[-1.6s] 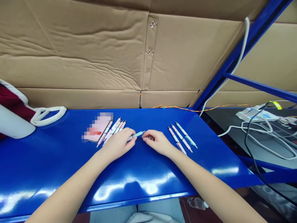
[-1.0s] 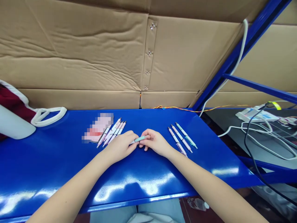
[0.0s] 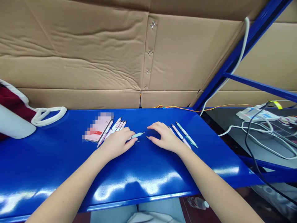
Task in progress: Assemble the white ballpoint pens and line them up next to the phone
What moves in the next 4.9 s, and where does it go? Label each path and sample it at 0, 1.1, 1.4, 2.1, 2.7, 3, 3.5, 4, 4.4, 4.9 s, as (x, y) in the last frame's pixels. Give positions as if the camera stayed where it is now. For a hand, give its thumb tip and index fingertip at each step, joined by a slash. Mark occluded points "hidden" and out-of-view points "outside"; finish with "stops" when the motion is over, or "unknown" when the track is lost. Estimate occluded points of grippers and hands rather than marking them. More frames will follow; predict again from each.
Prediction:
left hand: (135, 139)/(136, 137) (129, 136)/(131, 135) (130, 136)/(132, 135) (132, 138)/(134, 137) (129, 139)/(128, 142) (130, 141)/(128, 144) (131, 142)/(130, 146) (132, 142)/(132, 145) stops
right hand: (150, 137)/(147, 130) (145, 133)/(143, 134) (143, 133)/(142, 135) (145, 136)/(140, 129) (146, 137)/(146, 137) (143, 139)/(143, 137) (141, 141)/(140, 140) (140, 138)/(141, 135) (141, 137)/(142, 143) (142, 138)/(143, 142)

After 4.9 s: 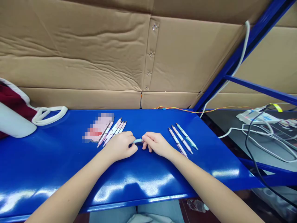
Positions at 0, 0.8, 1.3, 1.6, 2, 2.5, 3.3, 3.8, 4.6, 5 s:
light blue and white ballpoint pen: (134, 142) (136, 137) (138, 131) (140, 130) (142, 133) (173, 147) (175, 141) stops
pink and white ballpoint pen: (122, 129) (122, 129) (122, 129) (122, 129) (122, 129) (123, 128) (137, 137) (135, 140) (134, 137) (135, 137)
left hand: (132, 143)/(133, 146) (134, 139)/(137, 135) (131, 133)/(130, 133) (131, 133)/(130, 133) (135, 137)/(132, 138) (125, 132)/(121, 130) (137, 138)/(135, 138) (137, 140)/(135, 141) (136, 138)/(136, 138) (136, 138)/(136, 138)
right hand: (142, 138)/(143, 143) (148, 131)/(148, 136) (152, 128)/(152, 132) (153, 129)/(152, 129) (154, 126)/(156, 131) (167, 127)/(167, 127) (146, 138)/(145, 138) (146, 138)/(145, 141) (143, 137)/(143, 136) (144, 136)/(143, 135)

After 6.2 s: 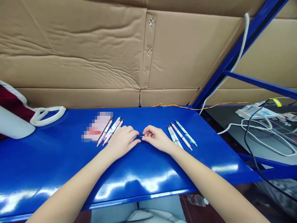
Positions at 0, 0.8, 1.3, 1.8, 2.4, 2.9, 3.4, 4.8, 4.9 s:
pink and white ballpoint pen: (131, 139) (130, 142) (127, 138) (130, 132) (131, 133) (132, 133) (129, 129) stops
left hand: (139, 140)/(137, 136) (138, 142)/(132, 137) (128, 140)/(124, 142) (129, 134)/(128, 133) (131, 135)/(130, 133) (131, 135)/(131, 134) (129, 131)/(128, 131) (126, 131)/(126, 130) (126, 130)/(126, 130)
right hand: (143, 138)/(143, 135) (147, 139)/(144, 133) (145, 135)/(144, 136) (152, 131)/(151, 133) (151, 132)/(149, 134) (147, 134)/(147, 126) (146, 138)/(144, 138) (149, 135)/(147, 136) (151, 133)/(147, 133)

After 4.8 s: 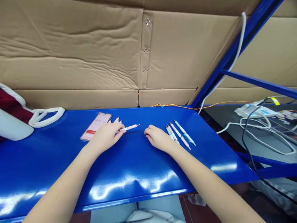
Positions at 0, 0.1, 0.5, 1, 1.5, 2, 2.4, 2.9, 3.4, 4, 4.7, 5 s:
pink and white ballpoint pen: (126, 129) (126, 129) (129, 132) (128, 131) (129, 131) (131, 133) (132, 133) (133, 133) (133, 133) (133, 134) (138, 136) (166, 144)
left hand: (124, 131)/(124, 130) (125, 131)/(124, 131) (128, 134)/(128, 133) (127, 133)/(127, 132) (128, 134)/(128, 133) (129, 135)/(129, 134) (130, 136)/(130, 135) (131, 135)/(131, 135) (131, 135)/(132, 135) (132, 135)/(132, 134) (138, 142)/(134, 141) (132, 137)/(128, 137)
right hand: (148, 135)/(145, 137) (149, 133)/(146, 133) (148, 129)/(149, 126) (150, 127)/(150, 125) (151, 124)/(156, 126) (147, 130)/(148, 128) (146, 131)/(147, 129) (146, 129)/(147, 136) (144, 132)/(144, 134) (146, 130)/(147, 137) (146, 128)/(148, 133) (156, 126)/(159, 129)

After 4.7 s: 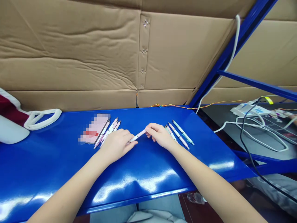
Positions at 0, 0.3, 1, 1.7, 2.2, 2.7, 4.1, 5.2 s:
pink and white ballpoint pen: (137, 136) (165, 144) (165, 141) (166, 136) stops
pink and white ballpoint pen: (116, 127) (116, 127) (129, 135) (130, 138) (129, 139) (131, 139) (129, 141) (125, 142)
left hand: (137, 143)/(133, 142) (131, 137)/(127, 137) (127, 136)/(126, 136) (133, 139)/(132, 138) (134, 140)/(132, 141) (133, 139)/(132, 139) (134, 142)/(132, 142) (129, 142)/(129, 139)
right hand: (145, 128)/(147, 134) (155, 126)/(158, 129) (147, 131)/(143, 127) (142, 133)/(144, 142) (141, 134)/(146, 142) (141, 141)/(142, 144) (141, 137)/(142, 138) (144, 136)/(144, 136)

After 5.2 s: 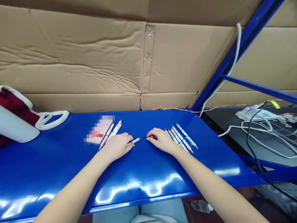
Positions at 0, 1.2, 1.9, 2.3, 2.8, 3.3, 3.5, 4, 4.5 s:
pink and white ballpoint pen: (130, 143) (131, 143) (131, 138) (133, 138) (134, 140) (131, 135) (131, 135) (132, 137) (134, 139)
small metal pen tip: hidden (145, 142) (145, 142) (145, 142) (145, 142) (145, 142) (144, 143) (148, 134) (146, 136)
left hand: (133, 144)/(132, 141) (132, 145)/(127, 141) (131, 140)/(130, 139) (132, 140)/(131, 140) (133, 141)/(132, 141) (131, 137)/(130, 136) (130, 136)/(130, 136) (132, 139)/(131, 139) (134, 140)/(132, 139)
right hand: (148, 138)/(147, 138) (147, 141)/(145, 139) (150, 132)/(148, 134) (149, 134)/(147, 135) (150, 135)/(145, 130) (148, 142)/(142, 140) (144, 144)/(143, 144) (150, 136)/(149, 137) (149, 137)/(146, 137)

